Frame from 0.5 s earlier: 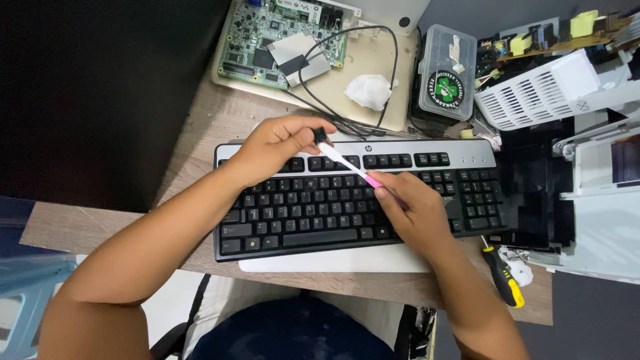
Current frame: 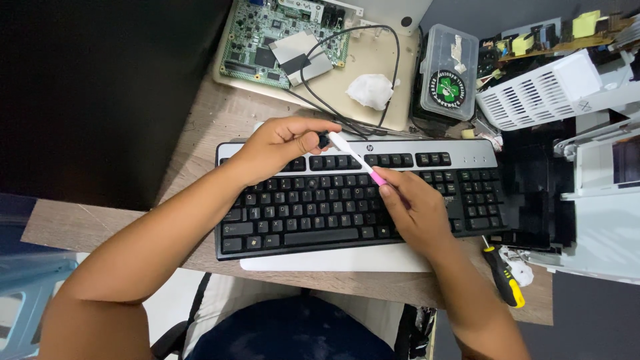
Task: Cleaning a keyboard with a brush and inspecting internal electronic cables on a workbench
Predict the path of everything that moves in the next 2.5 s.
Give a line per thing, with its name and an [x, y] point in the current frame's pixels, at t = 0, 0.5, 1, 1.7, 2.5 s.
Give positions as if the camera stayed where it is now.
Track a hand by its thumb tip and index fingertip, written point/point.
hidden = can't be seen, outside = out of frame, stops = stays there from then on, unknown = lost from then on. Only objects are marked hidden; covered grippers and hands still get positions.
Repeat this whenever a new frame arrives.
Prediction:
left hand: [318, 135]/[334, 123] [320, 136]/[334, 124] [319, 134]/[334, 124] [320, 136]/[334, 124] [321, 148]/[332, 120]

